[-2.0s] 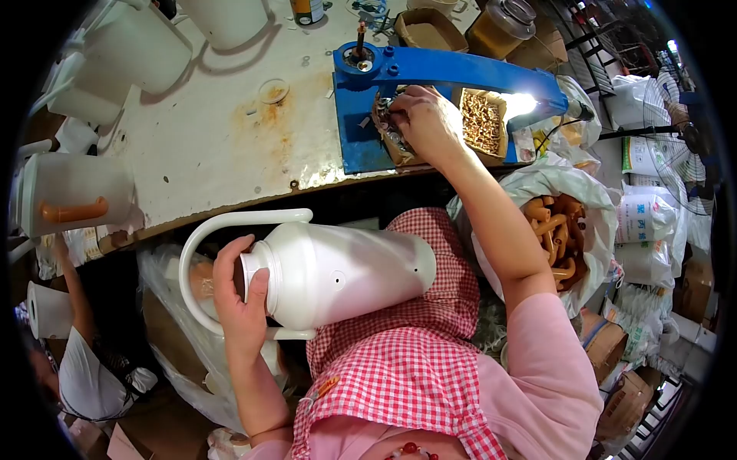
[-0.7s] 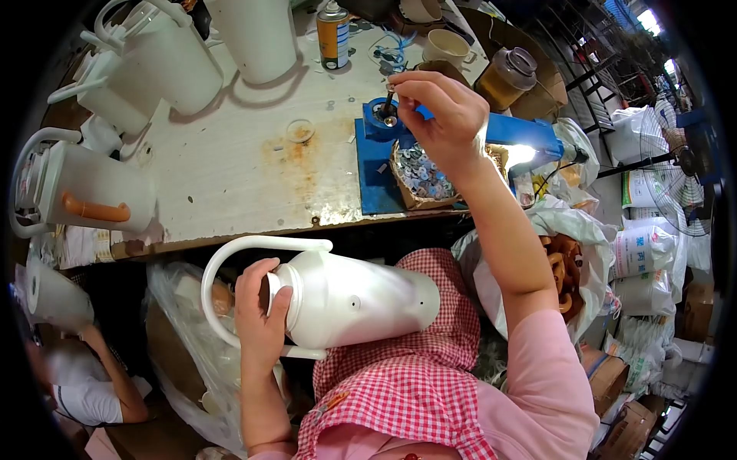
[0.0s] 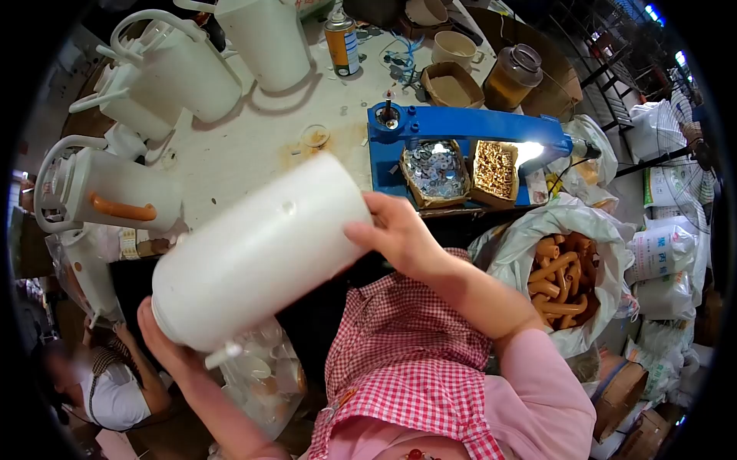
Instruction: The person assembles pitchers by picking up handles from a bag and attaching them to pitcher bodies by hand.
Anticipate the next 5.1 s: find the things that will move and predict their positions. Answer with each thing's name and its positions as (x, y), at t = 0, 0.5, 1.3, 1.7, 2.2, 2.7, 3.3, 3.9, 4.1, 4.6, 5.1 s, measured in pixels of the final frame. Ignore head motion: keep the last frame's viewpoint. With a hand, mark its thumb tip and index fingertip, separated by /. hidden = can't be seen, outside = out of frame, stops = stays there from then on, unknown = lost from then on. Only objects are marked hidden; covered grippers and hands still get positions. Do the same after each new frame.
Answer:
white pitcher body: (259, 253) (400, 119) (439, 126) (466, 135) (463, 131) (471, 134) (420, 150) (421, 156) (421, 155) (422, 149) (423, 148)
orange curved handle: hidden hidden hidden hidden (555, 252) (603, 234) (465, 119) (463, 111) (461, 112) (418, 91) (445, 77)
left hand: (149, 304)/(156, 294) (261, 111)/(278, 111) (312, 112)/(320, 109) (403, 95)/(395, 73) (408, 94)/(394, 74) (418, 113)/(400, 79) (404, 115)/(379, 86) (407, 118)/(381, 86) (407, 119)/(381, 85) (403, 119)/(378, 90) (402, 119)/(381, 100)
right hand: (347, 219)/(333, 216) (512, 125)/(511, 111) (529, 129)/(524, 121) (592, 233)/(582, 239) (536, 252)/(552, 237) (610, 206)/(597, 218) (385, 69)/(408, 86) (386, 62)/(406, 78) (384, 65)/(407, 80) (365, 81)/(397, 74) (384, 84)/(402, 77)

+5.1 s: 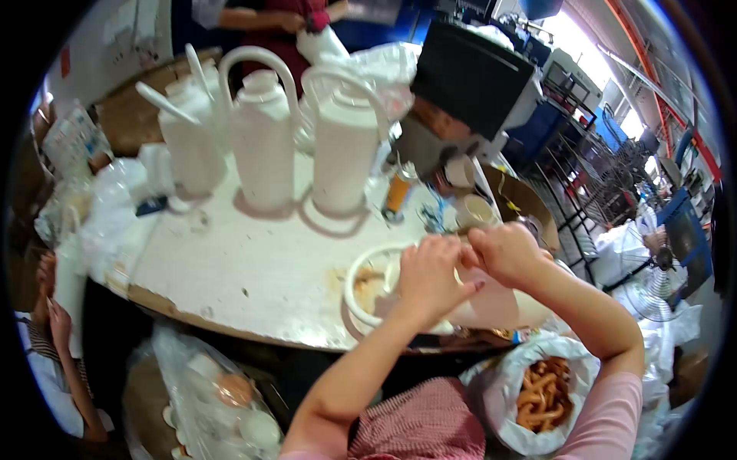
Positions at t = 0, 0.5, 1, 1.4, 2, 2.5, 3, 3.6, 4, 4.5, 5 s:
white pitcher body: (489, 305) (492, 303) (503, 306) (511, 298) (461, 293) (342, 362) (353, 365) (354, 365) stops
orange curved handle: (514, 258) (528, 251) (538, 257) (532, 254) (464, 209) (271, 307) (277, 319) (281, 318) (282, 329) (292, 332) (282, 333)
left hand: (477, 282)/(467, 265) (481, 283)/(467, 266) (483, 285)/(471, 261) (518, 267)/(510, 247) (451, 223)/(433, 210) (256, 353)/(247, 343) (266, 364)/(249, 347) (272, 366)/(249, 346) (272, 373)/(248, 353) (280, 376)/(253, 354) (275, 382)/(249, 359)
right hand: (470, 253)/(480, 249) (475, 256)/(483, 252) (485, 254)/(490, 240) (560, 287)/(577, 277) (560, 332)/(557, 331) (506, 308)/(503, 309) (503, 312)/(503, 309) (474, 318)/(471, 314) (475, 313)/(475, 309) (489, 257)/(484, 253) (474, 264)/(472, 256)

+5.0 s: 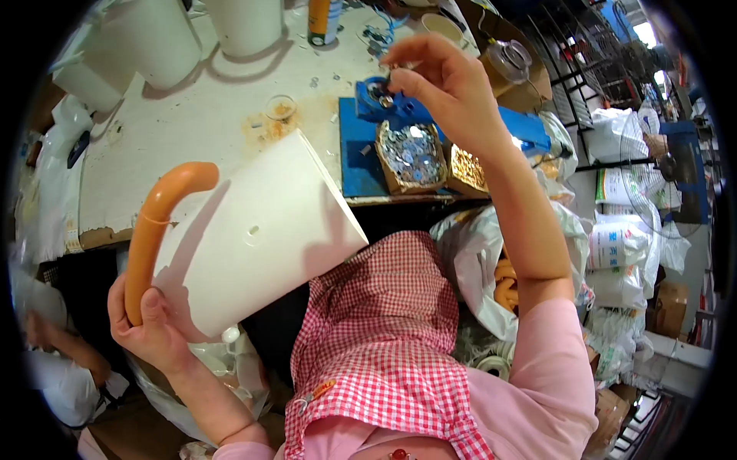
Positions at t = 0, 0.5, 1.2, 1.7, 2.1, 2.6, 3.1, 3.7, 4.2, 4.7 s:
white pitcher body: (256, 239) (258, 237) (262, 235) (251, 230) (349, 83) (356, 83) (342, 111) (364, 128) (376, 119) (360, 123)
orange curved handle: (152, 224) (150, 221) (165, 219) (154, 207) (275, 0) (302, 2) (311, 15) (371, 24) (378, 31) (385, 36)
left hand: (148, 288)/(132, 267) (145, 288)/(130, 268) (158, 285)/(135, 266) (143, 264)/(127, 252) (237, 32)/(208, 14) (275, 20)/(254, 12) (290, 24)/(267, 38) (393, 35)/(366, 36) (395, 42)/(366, 46) (405, 55)/(374, 43)
right hand: (399, 71)/(396, 62) (413, 157)/(410, 153) (414, 67)/(413, 59) (412, 118)/(414, 110) (442, 95)/(406, 87) (437, 81)/(410, 82) (431, 75)/(406, 76) (430, 74)/(404, 78) (434, 77)/(410, 81) (416, 71)/(399, 71)

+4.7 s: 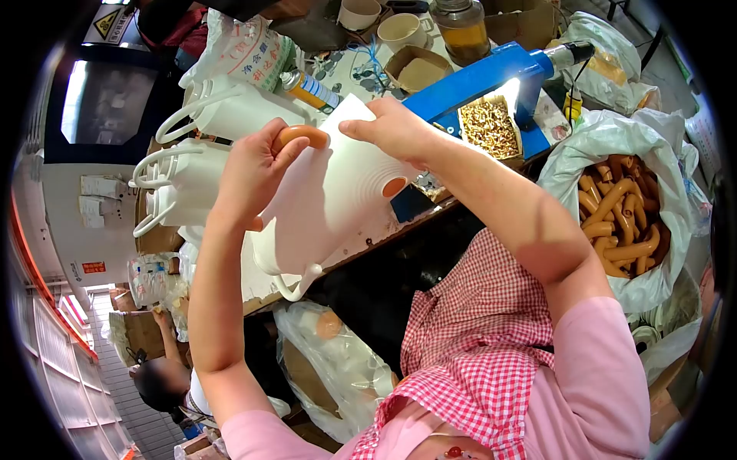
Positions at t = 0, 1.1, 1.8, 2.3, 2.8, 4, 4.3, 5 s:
white pitcher body: (328, 190) (346, 195) (499, 282) (499, 321) (482, 294) (405, 317) (404, 315) (413, 342)
orange curved handle: (288, 138) (295, 162) (467, 325) (471, 346) (449, 323) (422, 344) (436, 340) (409, 376)
white round base cap: hidden hidden hidden hidden (609, 346) (516, 222) (511, 216) (570, 243)
left hand: (304, 140)/(292, 143) (300, 161)/(299, 153) (473, 327)/(466, 307) (477, 332)/(470, 310) (451, 325)/(443, 292) (440, 352)/(425, 333) (449, 351)/(433, 330) (433, 374)/(416, 351)
right hand: (340, 125)/(349, 121) (379, 142)/(396, 116) (579, 328)/(581, 328) (586, 307)/(591, 306) (616, 330)/(613, 319) (495, 284)/(495, 245) (484, 259)/(489, 238) (522, 159)/(479, 202)

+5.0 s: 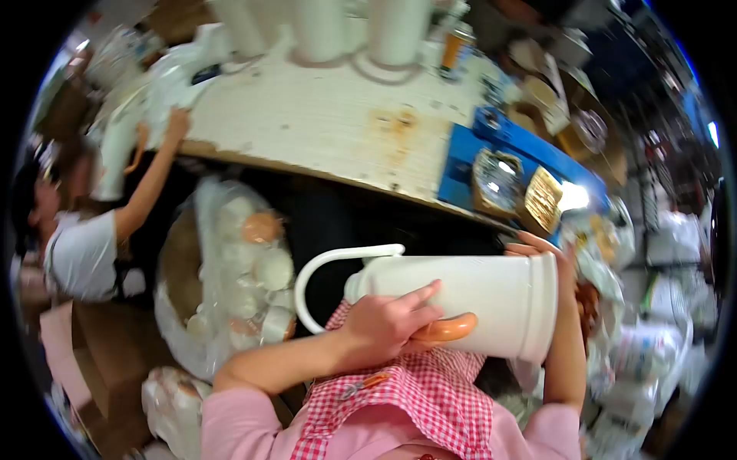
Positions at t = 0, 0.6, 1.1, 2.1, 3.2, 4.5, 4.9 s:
white pitcher body: (449, 299) (189, 59) (207, 72) stops
orange curved handle: (438, 330) (192, 72) (207, 78) stops
white round base cap: (541, 308) (232, 105) (238, 107) stops
white pitcher body: (319, 29) (319, 29) (319, 29) (377, 282) (394, 279) stops
left hand: (433, 342)/(433, 310) (210, 98)/(212, 97) outside (326, 226)/(331, 212) (344, 215)/(342, 201) stops
right hand: (577, 235)/(521, 235) (537, 233)/(505, 237) (454, 233)/(435, 233) (551, 201)/(551, 202) (505, 98)/(500, 96) (524, 141)/(528, 137) (509, 111)/(512, 106)

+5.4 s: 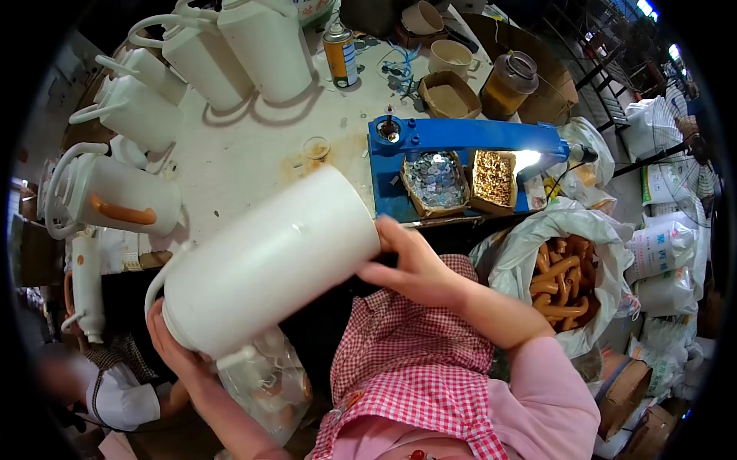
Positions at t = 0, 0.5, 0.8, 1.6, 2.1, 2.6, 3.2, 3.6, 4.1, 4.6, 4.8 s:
white pitcher body: (271, 262) (407, 135) (432, 132) (469, 143) (468, 147) (464, 144) (461, 147) (464, 136) (455, 138) (444, 141) (436, 140)
orange curved handle: hidden hidden hidden hidden hidden (551, 305) (560, 323) (564, 315) (481, 344) (438, 324) (498, 299)
left hand: (155, 310)/(161, 294) (270, 134)/(284, 122) (306, 127)/(321, 116) (381, 96)/(369, 75) (411, 115)/(398, 89) (407, 114)/(394, 89) (408, 113)/(394, 88) (410, 132)/(383, 92) (422, 128)/(399, 93) (419, 131)/(394, 95) (412, 129)/(382, 95)
right hand: (362, 268)/(356, 236) (509, 136)/(506, 126) (533, 141)/(530, 132) (530, 138)/(526, 133) (588, 270)/(589, 265) (542, 296)/(549, 296) (544, 326)/(563, 315) (597, 314)/(594, 295) (502, 362)/(499, 347) (452, 356)/(440, 325) (491, 317)/(482, 275)

